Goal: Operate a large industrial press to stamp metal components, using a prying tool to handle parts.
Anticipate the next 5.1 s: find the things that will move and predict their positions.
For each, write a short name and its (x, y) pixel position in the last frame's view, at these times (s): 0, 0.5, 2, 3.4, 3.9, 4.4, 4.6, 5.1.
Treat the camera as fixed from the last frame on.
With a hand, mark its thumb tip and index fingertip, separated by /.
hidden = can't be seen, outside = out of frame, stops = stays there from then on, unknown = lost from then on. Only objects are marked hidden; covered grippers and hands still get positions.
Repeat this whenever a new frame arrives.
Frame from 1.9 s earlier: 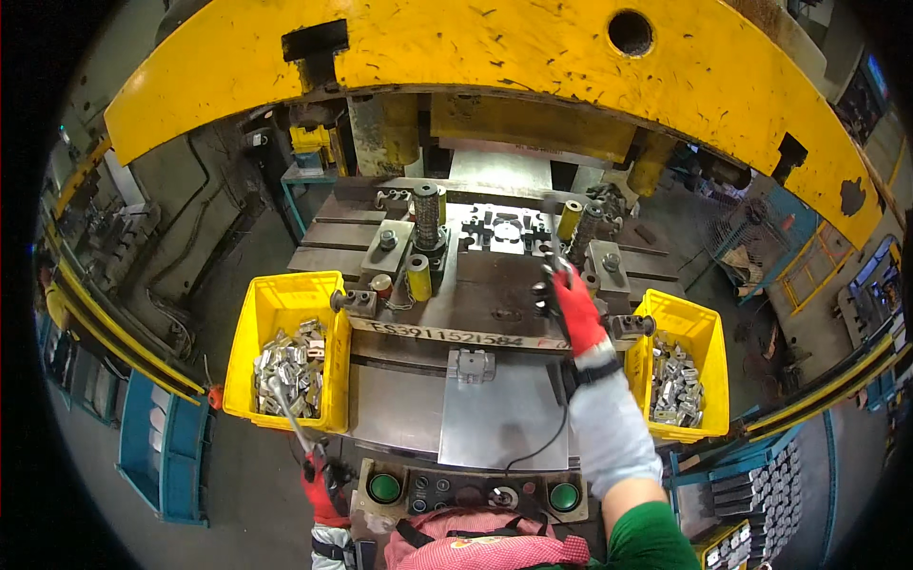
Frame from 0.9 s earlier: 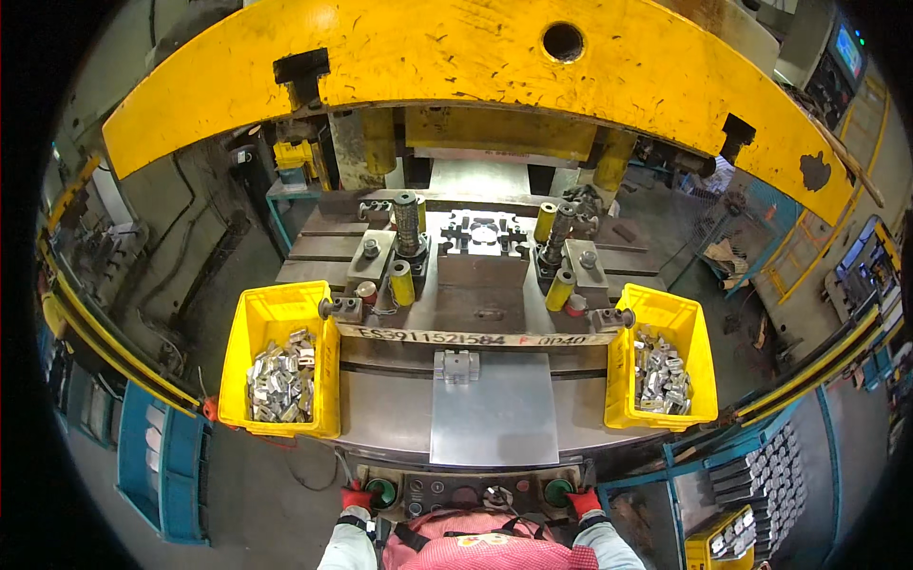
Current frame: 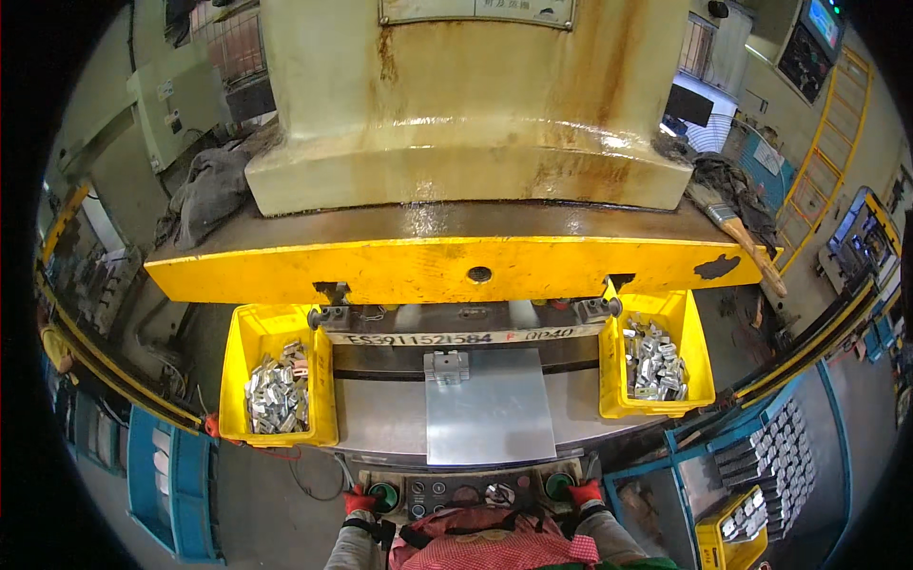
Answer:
metal pickup tool with round head: (347, 475) hidden (447, 247) (283, 427) (285, 445) (280, 465) (285, 477) (355, 486)
metal pickup tool with round head: (589, 469) (662, 465) (487, 247) (496, 290) (474, 247) (469, 250) (471, 251) (687, 427)
flat metal blank: (448, 366) (448, 366) (448, 366) (473, 259) (462, 232) (458, 232) (462, 233) (452, 234)
left hand: (381, 495)/(342, 490) (326, 508)/(328, 513) (443, 279)/(438, 278) (314, 466)/(316, 459) (313, 481)/(311, 478) (307, 492)/(312, 496) (314, 499)/(315, 501) (373, 499)/(359, 500)
right hand: (564, 489)/(586, 480) (626, 469)/(635, 470) (490, 274)/(497, 256) (503, 333)/(505, 315) (482, 271)/(489, 267) (470, 278)/(483, 267) (470, 273)/(477, 271) (656, 437)/(674, 433)

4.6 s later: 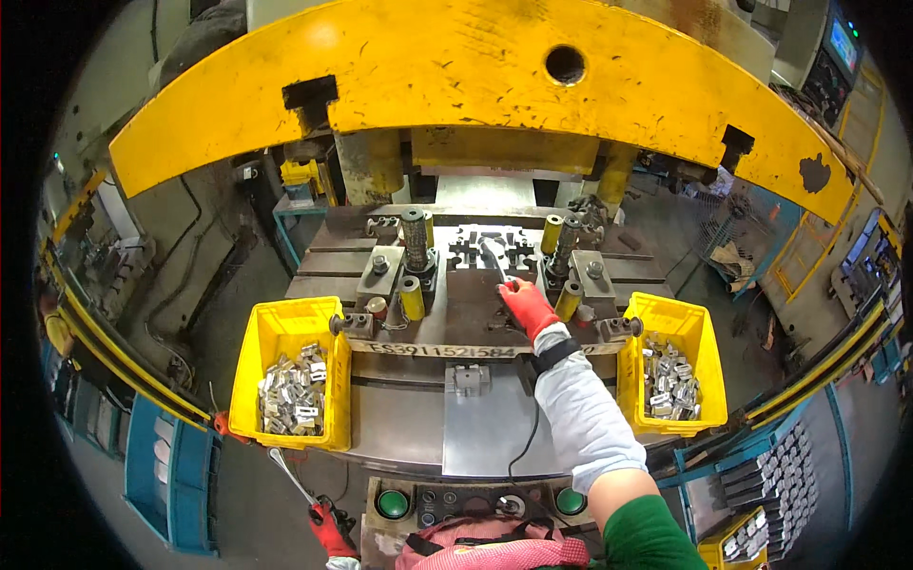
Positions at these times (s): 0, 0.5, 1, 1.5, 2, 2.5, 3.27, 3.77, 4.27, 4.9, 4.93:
metal pickup tool with round head: (294, 480) (364, 492) (352, 484) (356, 480) (349, 486) (267, 390) (339, 341) (312, 402) (305, 427) (315, 440) (315, 439)
metal pickup tool with round head: (498, 265) (700, 446) (598, 482) (600, 486) (596, 484) (646, 358) (661, 345) (485, 398) (522, 274) (504, 257) (504, 256)
flat metal blank: (468, 379) (468, 379) (468, 379) (468, 379) (468, 379) (468, 379) (468, 379) (468, 376) (501, 243) (489, 247) (490, 246)
left hand: (322, 503)/(323, 505) (381, 505)/(367, 506) (386, 505)/(356, 498) (386, 504)/(356, 496) (377, 506)/(355, 501) (306, 436)/(290, 424) (348, 392)/(338, 381) (333, 449)/(335, 443) (328, 467)/(337, 464) (339, 477)/(342, 479) (339, 477)/(342, 479)
right hand: (496, 286)/(503, 285) (669, 455)/(687, 452) (575, 503)/(602, 496) (575, 503)/(601, 498) (580, 499)/(599, 494) (627, 399)/(650, 377) (644, 389)/(656, 372) (501, 433)/(503, 418) (526, 309)/(530, 292) (512, 278)/(514, 280) (513, 277)/(513, 279)

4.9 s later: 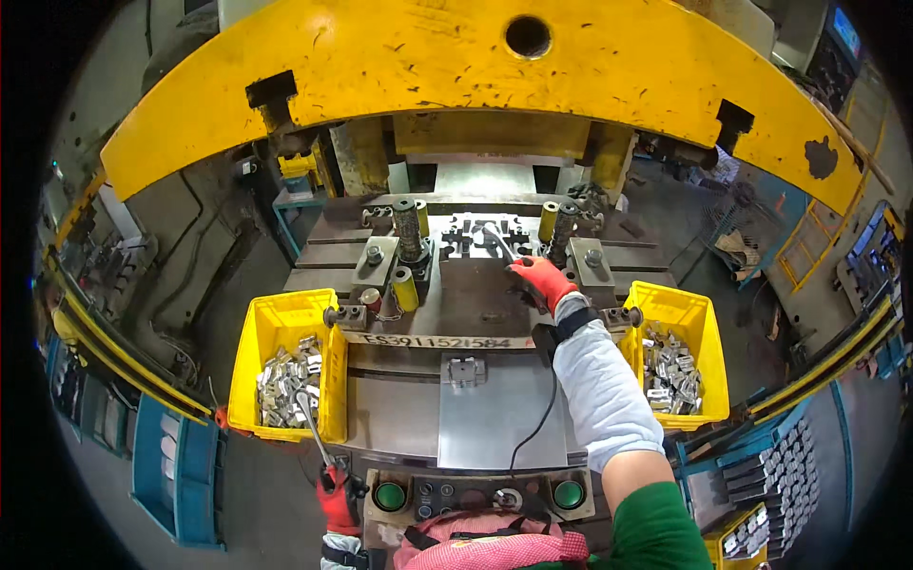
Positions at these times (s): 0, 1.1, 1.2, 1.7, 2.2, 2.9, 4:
metal pickup tool with round head: (312, 430) (361, 469) (350, 474) (352, 472) (382, 408) (460, 254) (312, 406)
metal pickup tool with round head: (502, 245) (606, 478) (599, 476) (597, 476) (569, 409) (496, 250) (486, 383)
left hand: (336, 468)/(339, 470) (393, 493)/(359, 488) (387, 495)/(354, 491) (386, 493)/(358, 489) (334, 505)/(337, 505) (467, 280)/(453, 282) (322, 455)/(324, 452)
right hand: (510, 267)/(512, 269) (578, 495)/(601, 488) (575, 494)/(598, 489) (574, 493)/(594, 490) (649, 485)/(654, 485) (502, 278)/(511, 260) (499, 415)/(496, 405)

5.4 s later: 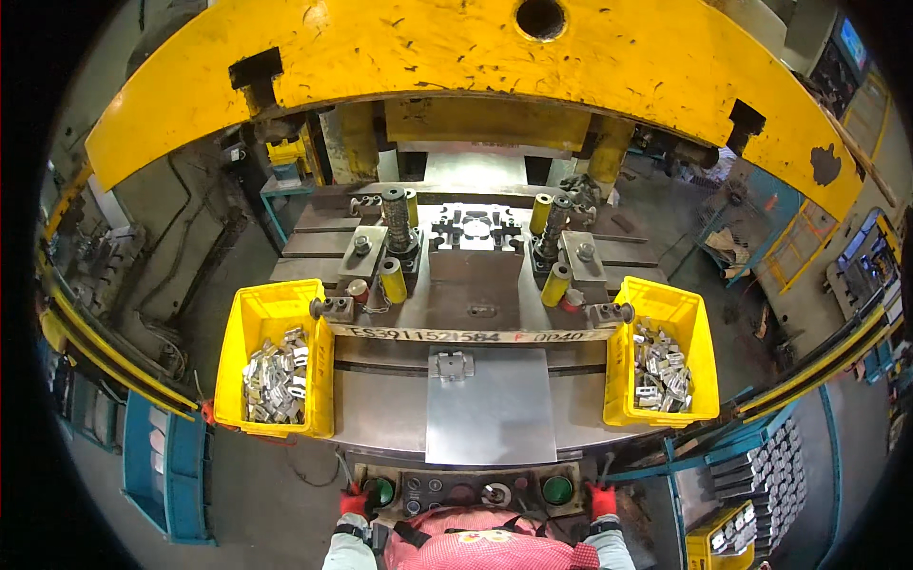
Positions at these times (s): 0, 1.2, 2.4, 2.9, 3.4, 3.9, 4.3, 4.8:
metal pickup tool with round head: (345, 470) (333, 469) (416, 233) (274, 411) (276, 425) (285, 436) (286, 443) (301, 481)
metal pickup tool with round head: (606, 469) (579, 468) (533, 247) (586, 391) (473, 364) (487, 240) (491, 241) (692, 401)
flat metal blank: (452, 363) (452, 363) (452, 363) (452, 363) (446, 337) (467, 223) stops
left hand: (367, 490)/(351, 490) (364, 490)/(335, 483) (426, 286)/(411, 278) (293, 453)/(288, 449) (307, 469)/(306, 466) (311, 474)/(306, 472) (312, 480)/(309, 478) (333, 499)/(324, 501)
right hand: (586, 481)/(606, 477) (554, 484)/(574, 480) (537, 298)/(558, 272) (580, 435)/(592, 414) (493, 401)/(490, 382) (485, 267)/(489, 265) (495, 264)/(495, 266) (653, 421)/(669, 418)

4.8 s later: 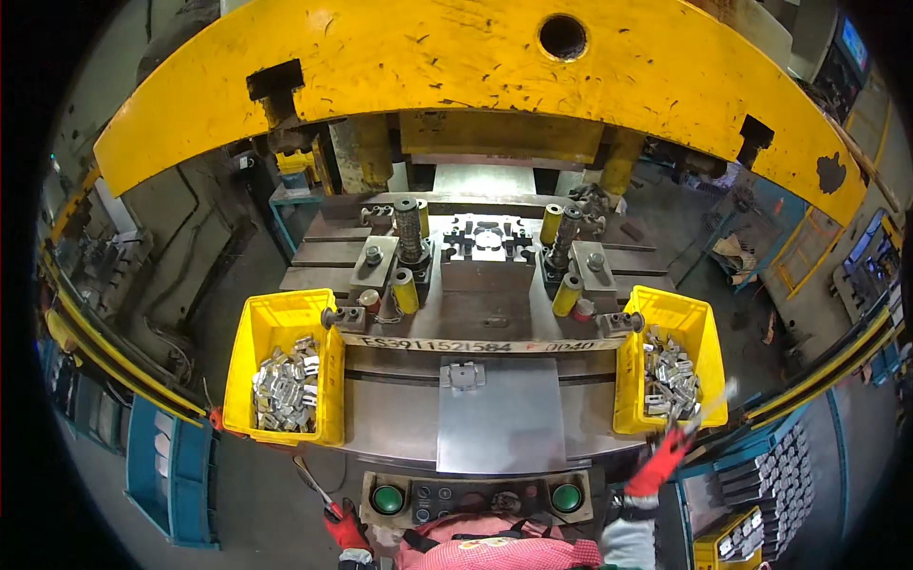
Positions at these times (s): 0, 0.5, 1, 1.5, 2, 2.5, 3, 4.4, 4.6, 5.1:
metal pickup tool with round head: (314, 483) (347, 475) (354, 470) (350, 472) (234, 447) (463, 256) (394, 279) (283, 431) (288, 430) (285, 451)
metal pickup tool with round head: (708, 410) (593, 477) (599, 480) (596, 480) (707, 415) (504, 249) (510, 255) (538, 279) (518, 255) (523, 254)
flat metal blank: (462, 375) (462, 375) (462, 375) (462, 375) (462, 375) (462, 375) (462, 375) (513, 243) (498, 228) (485, 237)
left hand: (346, 502)/(336, 504) (381, 496)/(351, 493) (386, 497)/(351, 490) (381, 495)/(352, 489) (277, 471)/(264, 467) (468, 281)/(450, 285) (394, 338)/(386, 325) (316, 467)/(316, 458) (317, 465)/(319, 459) (317, 480)/(312, 475)
right hand: (669, 430)/(685, 427) (569, 495)/(595, 487) (572, 496)/(598, 489) (570, 495)/(591, 489) (668, 432)/(686, 429) (511, 283)/(523, 264) (519, 294)/(531, 268) (536, 331)/(542, 305) (518, 292)/(527, 271) (520, 292)/(525, 283)

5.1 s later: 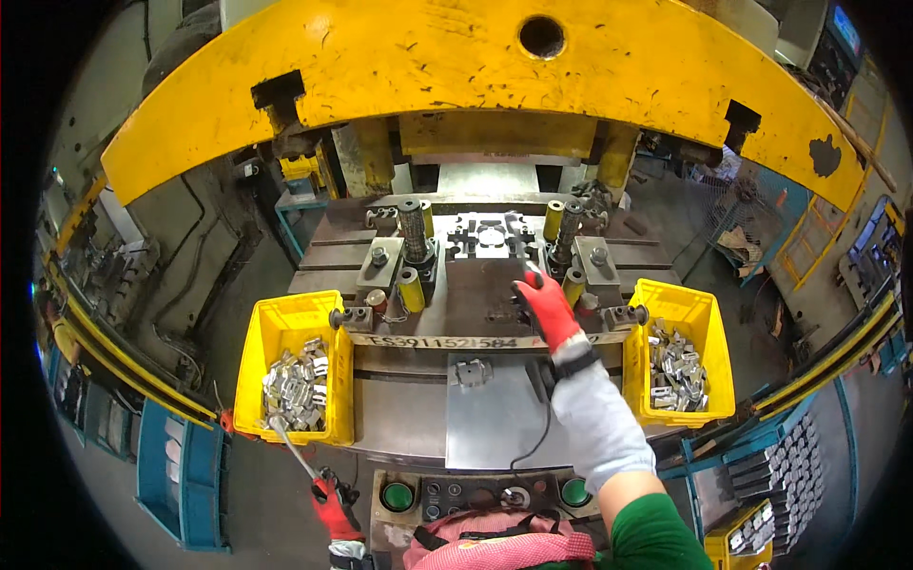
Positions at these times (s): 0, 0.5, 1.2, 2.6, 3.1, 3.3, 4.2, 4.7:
metal pickup tool with round head: (295, 452) (356, 486) (360, 477) (357, 310) (451, 247) (351, 312) (327, 433) (323, 435)
metal pickup tool with round head: (525, 251) (657, 463) (605, 474) (595, 297) (543, 247) (652, 322) (491, 384) (519, 297)
flat metal blank: (471, 372) (471, 372) (471, 372) (471, 372) (471, 372) (471, 372) (466, 371) (496, 268)
left hand: (328, 480)/(323, 476) (374, 503)/(363, 502) (396, 498)/(364, 493) (368, 378)/(354, 361) (453, 290)/(446, 287) (371, 373)/(362, 356) (351, 473)/(347, 467) (350, 472)/(348, 471)
right hand: (523, 288)/(528, 280) (639, 477)/(654, 473) (581, 491)/(602, 486) (590, 351)/(609, 321) (539, 294)/(554, 267) (637, 374)/(657, 351) (509, 420)/(506, 401) (532, 342)/(531, 320)

